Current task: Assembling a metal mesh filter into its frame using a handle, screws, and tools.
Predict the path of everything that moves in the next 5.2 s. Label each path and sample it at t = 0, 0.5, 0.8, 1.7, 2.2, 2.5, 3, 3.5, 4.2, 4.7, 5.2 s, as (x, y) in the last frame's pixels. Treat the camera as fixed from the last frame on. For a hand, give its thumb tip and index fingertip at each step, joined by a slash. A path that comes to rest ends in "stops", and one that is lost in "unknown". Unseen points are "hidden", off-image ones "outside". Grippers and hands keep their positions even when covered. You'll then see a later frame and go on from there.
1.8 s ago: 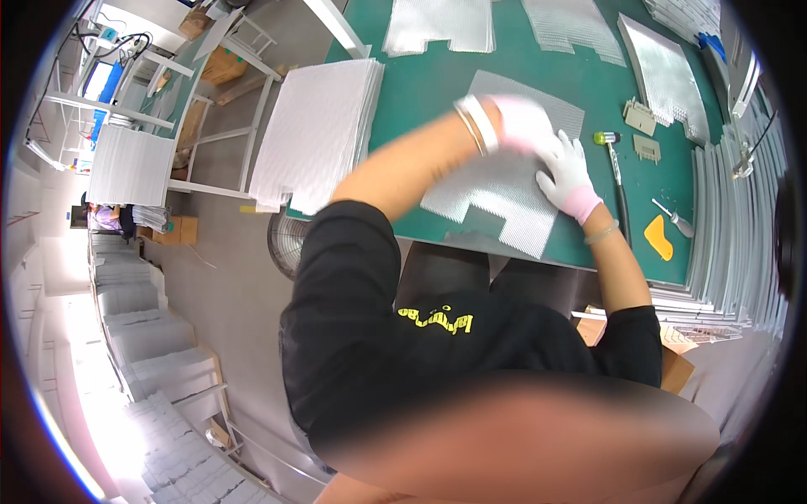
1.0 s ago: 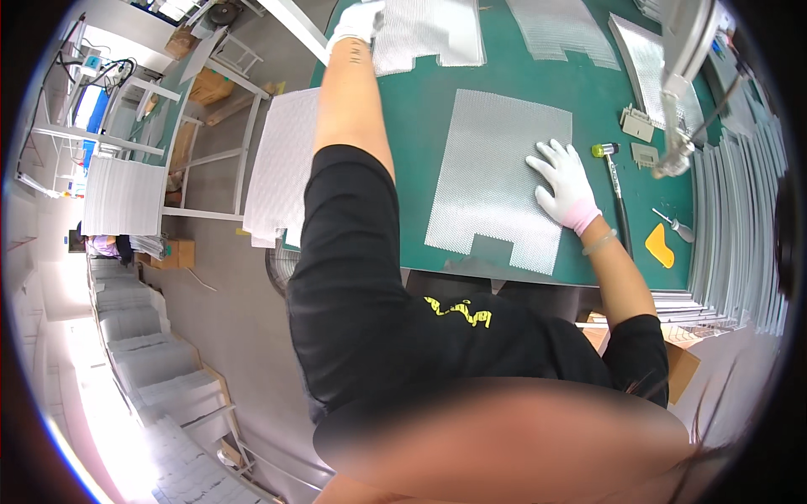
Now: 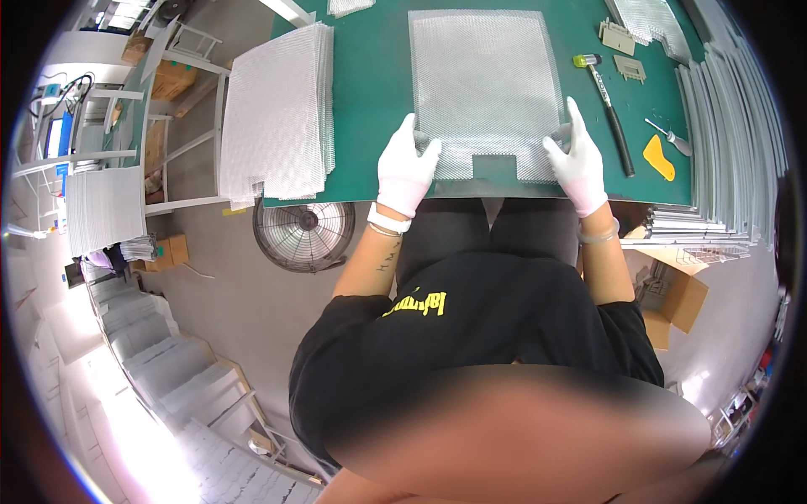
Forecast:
notched metal mesh stack (filter core): (487, 101) (487, 101) (485, 97) (484, 83) (484, 83) (484, 83) (484, 83) (484, 83) (481, 82) (472, 82) (472, 82)
coarse notched mesh sheet: hidden hidden hidden outside outside outside outside (498, 70) (490, 72) hidden hidden
left hand: (439, 144)/(412, 118) (439, 143)/(412, 116) (440, 143)/(412, 114) (438, 132)/(413, 89) (454, 109)/(437, 66) outside (431, 72)/(425, 50) (449, 118)/(422, 84) (447, 122)/(423, 89) (445, 122)/(428, 89) (456, 133)/(428, 90)
right hand: (548, 139)/(570, 99) (545, 139)/(561, 102) (544, 140)/(554, 108) outside outside outside (576, 90)/(594, 40) (547, 125)/(558, 81) (540, 129)/(547, 95) (517, 51)/(518, 35) outside

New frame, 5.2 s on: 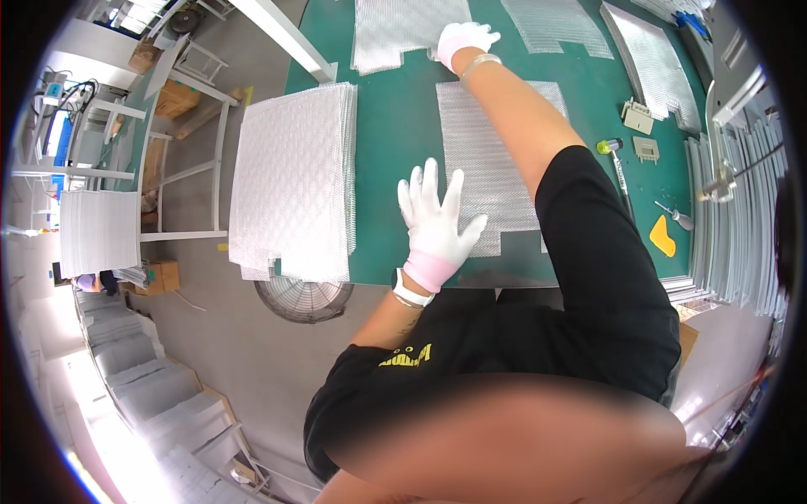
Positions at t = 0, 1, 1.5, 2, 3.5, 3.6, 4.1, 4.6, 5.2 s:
notched metal mesh stack (filter core): (494, 170) (494, 170) (494, 170) (494, 170) (513, 163) (513, 164) (511, 164) (513, 161) (529, 163)
fine notched mesh sheet: (410, 25) (412, 19) (415, 14) (459, 19) (524, 171) (523, 170) (520, 170) hidden hidden
shiny notched mesh sheet: (652, 66) (652, 66) (652, 66) (652, 66) (652, 66) (652, 66) (652, 66) (652, 66) (665, 85)
left hand: (482, 217)/(460, 171) (464, 235)/(435, 192) (460, 235)/(432, 190) (369, 68)/(386, 62) (469, 217)/(453, 180) (468, 217)/(452, 180) (468, 220)/(454, 184) (469, 217)/(473, 190) (479, 211)/(465, 169)
right hand: (456, 43)/(465, 33) (449, 27)/(459, 14) outside outside (561, 222)/(573, 189) (561, 222)/(573, 189) (560, 224)/(559, 196) (540, 240)/(563, 191) (657, 81)/(666, 84)

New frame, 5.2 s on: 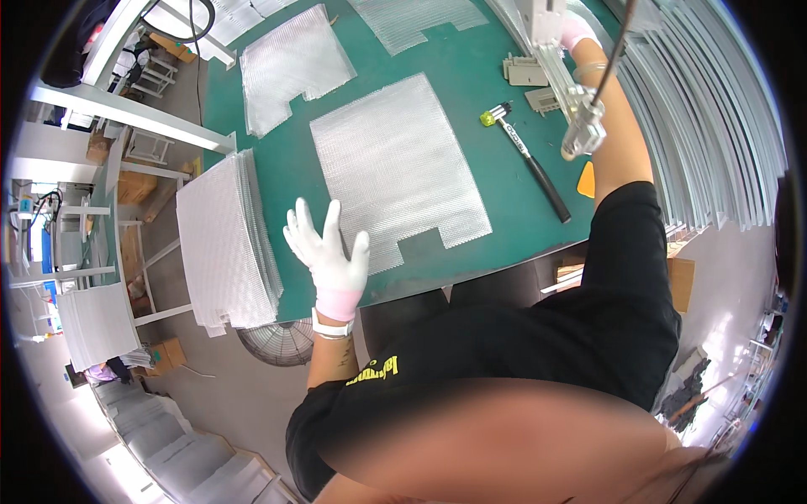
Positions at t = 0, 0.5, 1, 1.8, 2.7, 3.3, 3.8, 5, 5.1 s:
notched metal mesh stack (filter core): (398, 170) (398, 170) (398, 170) (398, 170) (389, 176) (388, 175) (392, 173) (412, 219) (412, 218)
shiny notched mesh sheet: (536, 23) (543, 28) (526, 18) (360, 198) (375, 196) (378, 194) (389, 189) hidden hidden
gray plastic latch handle: (543, 100) (543, 100) (543, 100) (543, 100) (543, 100) (543, 100) (543, 100) (446, 291) (446, 293)
left hand: (365, 234)/(335, 203) (388, 225)/(366, 190) (395, 234)/(376, 202) (364, 230)/(341, 204) (378, 223)/(335, 198) (379, 222)/(338, 194) (374, 222)/(356, 188) (411, 289)/(423, 287) (413, 290)/(424, 288)
right hand: (528, 23)/(544, 21) (517, 19)/(536, 17) (512, 27)/(533, 24) (456, 219)/(463, 155) (461, 202)/(467, 163) (461, 201)/(463, 172) (457, 144)/(468, 117) (451, 288)/(450, 286) (450, 290)/(449, 290)

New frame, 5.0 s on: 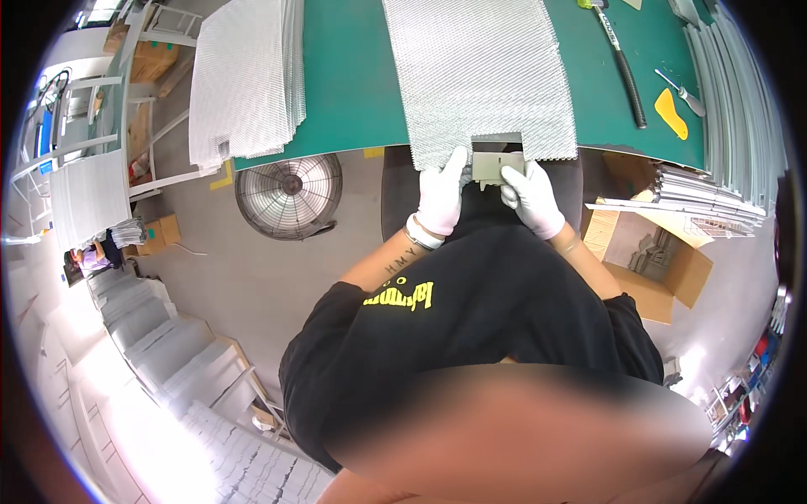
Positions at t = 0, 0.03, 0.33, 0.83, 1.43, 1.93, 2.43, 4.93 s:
notched metal mesh stack (filter core): (485, 69) (485, 70) (481, 73) (481, 73) (485, 67) (493, 104) (493, 95) (513, 41)
gray plastic latch handle: (497, 166) (497, 167) (495, 162) (491, 165) (518, 163) (546, 181) (533, 169) (505, 105)
left hand: (459, 151)/(472, 153) (460, 153)/(472, 156) (484, 160)/(490, 173) (476, 159)/(489, 163) (523, 122)/(540, 84) (544, 158)/(554, 116) (535, 136)/(548, 103) (431, 111)/(409, 69)
right hand: (504, 163)/(501, 163) (503, 164)/(500, 166) (505, 162)/(503, 170) (527, 152)/(518, 156) (532, 160)/(511, 158) (559, 165)/(548, 161) (546, 144)/(527, 144) (675, 63)/(653, 57)

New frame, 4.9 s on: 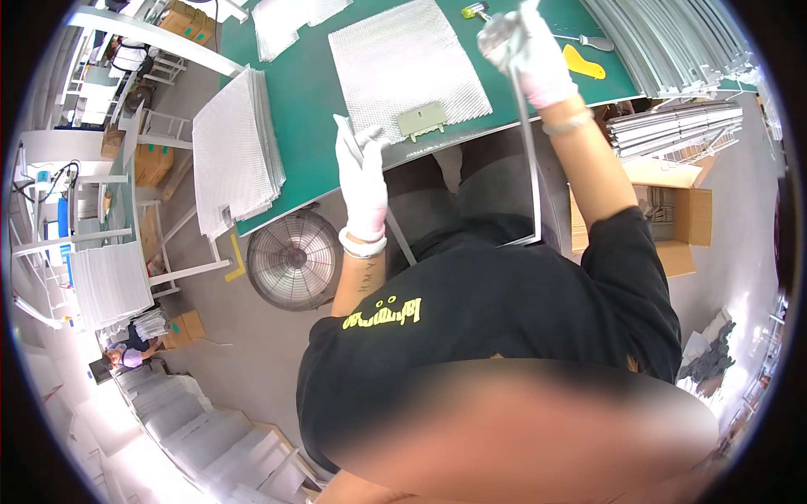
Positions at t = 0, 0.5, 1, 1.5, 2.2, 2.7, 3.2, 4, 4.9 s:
notched metal mesh stack (filter core): (407, 69) (416, 103) (397, 53) (389, 50) (400, 56) (409, 42) (419, 32) outside outside
gray plastic latch handle: (421, 120) (419, 166) (407, 96) (399, 93) (419, 102) (432, 94) (448, 108) (316, 43) (398, 49)
bent aluminum filter frame: (530, 170) (518, 164) (509, 145) (500, 142) (521, 141) (454, 171) (457, 184) (356, 78) (398, 58)
left hand: (365, 143)/(345, 120) (462, 150)/(479, 141) (454, 75)/(462, 67) (473, 80)/(468, 66) (390, 135)/(384, 117) (364, 126)/(348, 99) (354, 137)/(320, 110) (211, 117)/(188, 94) (326, 79)/(318, 62)
right hand: (532, 12)/(514, 21) (503, 125)/(501, 105) (498, 119)/(491, 95) (490, 127)/(487, 99) (464, 74)/(463, 76) (493, 78)/(488, 76) (522, 89)/(515, 74) outside (472, 14)/outside

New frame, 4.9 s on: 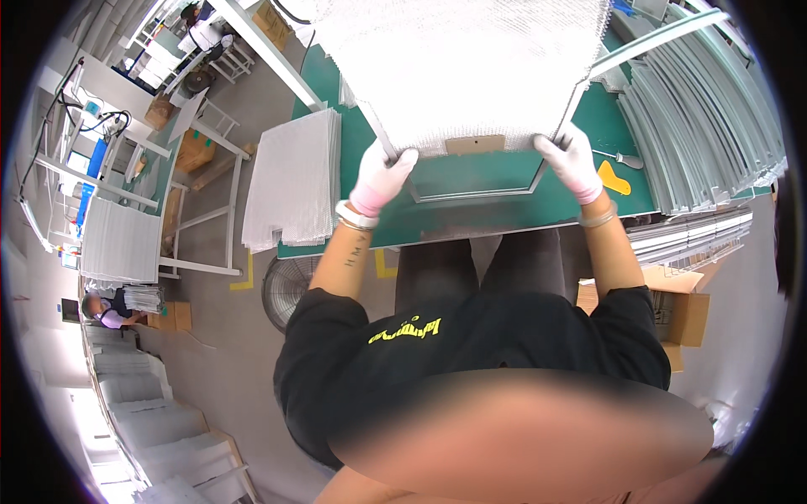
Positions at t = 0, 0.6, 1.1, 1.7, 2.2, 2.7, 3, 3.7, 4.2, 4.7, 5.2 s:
notched metal mesh stack (filter core): (467, 63) (461, 83) (459, 80) (468, 80) (465, 97) (474, 128) (469, 131) (494, 221) (506, 260) (495, 232) (487, 231)
gray plastic latch handle: (475, 144) (474, 150) (474, 152) (473, 150) (471, 165) (473, 187) (471, 189) (467, 166) (478, 188) (469, 169) (471, 171)
bent aluminum filter frame: (473, 151) (466, 144) (470, 144) (471, 143) (470, 145) (474, 154) (469, 155) (494, 216) (505, 255) (495, 227) (487, 226)
left hand: (409, 149)/(405, 131) (397, 125)/(389, 123) (391, 135)/(386, 132) (390, 110)/(378, 116) (397, 138)/(389, 127) (418, 169)/(410, 149) (415, 171)/(405, 151) (400, 274)/(429, 258) (456, 219)/(468, 197) (384, 237)/(420, 235) (397, 262)/(411, 264)
right hand: (540, 128)/(538, 112) (545, 98)/(559, 111) (544, 98)/(549, 100) (554, 89)/(563, 96) (541, 119)/(542, 106) (535, 152)/(536, 134) (531, 152)/(533, 129) (612, 211)/(598, 209) (599, 288)/(607, 269) (595, 233)/(595, 216) (598, 245)/(605, 241)

